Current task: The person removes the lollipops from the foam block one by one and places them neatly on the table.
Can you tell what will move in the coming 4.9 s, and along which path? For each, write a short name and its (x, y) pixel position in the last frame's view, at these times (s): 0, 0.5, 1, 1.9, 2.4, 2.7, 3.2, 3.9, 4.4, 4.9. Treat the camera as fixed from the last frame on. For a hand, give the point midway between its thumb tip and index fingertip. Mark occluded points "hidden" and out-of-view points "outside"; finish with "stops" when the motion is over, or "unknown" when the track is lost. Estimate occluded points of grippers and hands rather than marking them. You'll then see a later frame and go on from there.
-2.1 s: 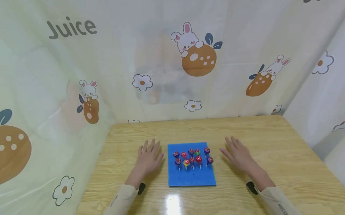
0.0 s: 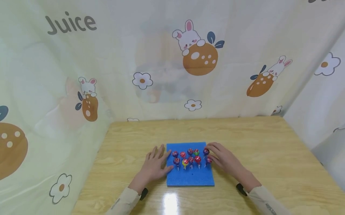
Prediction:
purple lollipop: (206, 152) (206, 152) (207, 151) (213, 143) (219, 149) (221, 153) (222, 156) stops
right hand: (211, 151) (211, 151) (211, 150) (217, 141) (223, 146) (224, 150) (225, 154) (224, 154) (223, 150) (220, 149)

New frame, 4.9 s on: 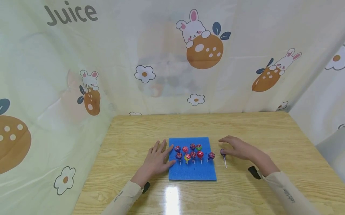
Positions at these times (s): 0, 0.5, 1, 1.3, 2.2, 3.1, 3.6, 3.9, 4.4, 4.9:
right hand: (223, 145) (220, 149) (216, 154) (216, 155) (215, 155) stops

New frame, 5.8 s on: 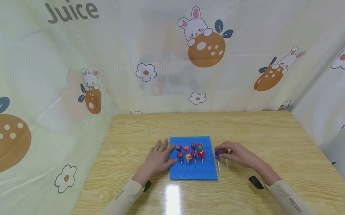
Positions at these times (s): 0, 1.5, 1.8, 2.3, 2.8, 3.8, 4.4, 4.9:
purple lollipop: (218, 154) (233, 152) (232, 152) (232, 151) (232, 151) (232, 151) hidden hidden
right hand: (222, 151) (236, 150) (235, 150) (235, 147) (235, 145) (230, 145) (222, 143) (211, 145)

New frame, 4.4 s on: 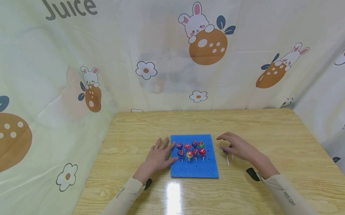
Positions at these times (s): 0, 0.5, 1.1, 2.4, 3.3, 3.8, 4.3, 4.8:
green lollipop: (201, 145) (201, 145) (201, 145) (203, 144) (208, 143) (211, 144) (212, 149) (212, 150)
right hand: (222, 142) (212, 143) (207, 144) (207, 143) (212, 142) (216, 144) (216, 148) (217, 149)

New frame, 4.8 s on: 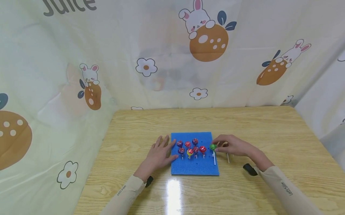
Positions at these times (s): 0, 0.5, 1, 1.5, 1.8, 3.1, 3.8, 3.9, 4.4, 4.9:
green lollipop: (213, 148) (218, 147) (223, 141) (233, 141) (237, 143) (238, 145) stops
right hand: (218, 146) (222, 145) (228, 140) (237, 140) (240, 142) (241, 142) (238, 138) (237, 138) (227, 134) (216, 138)

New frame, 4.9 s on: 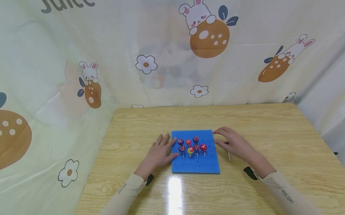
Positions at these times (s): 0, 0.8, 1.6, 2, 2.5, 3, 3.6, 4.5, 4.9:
red lollipop: (203, 148) (203, 148) (203, 147) (203, 145) (205, 144) (206, 146) (211, 144) (224, 140) (230, 139)
right hand: (218, 137) (209, 147) (207, 146) (208, 145) (209, 143) (210, 145) (215, 142) (227, 139) (233, 138)

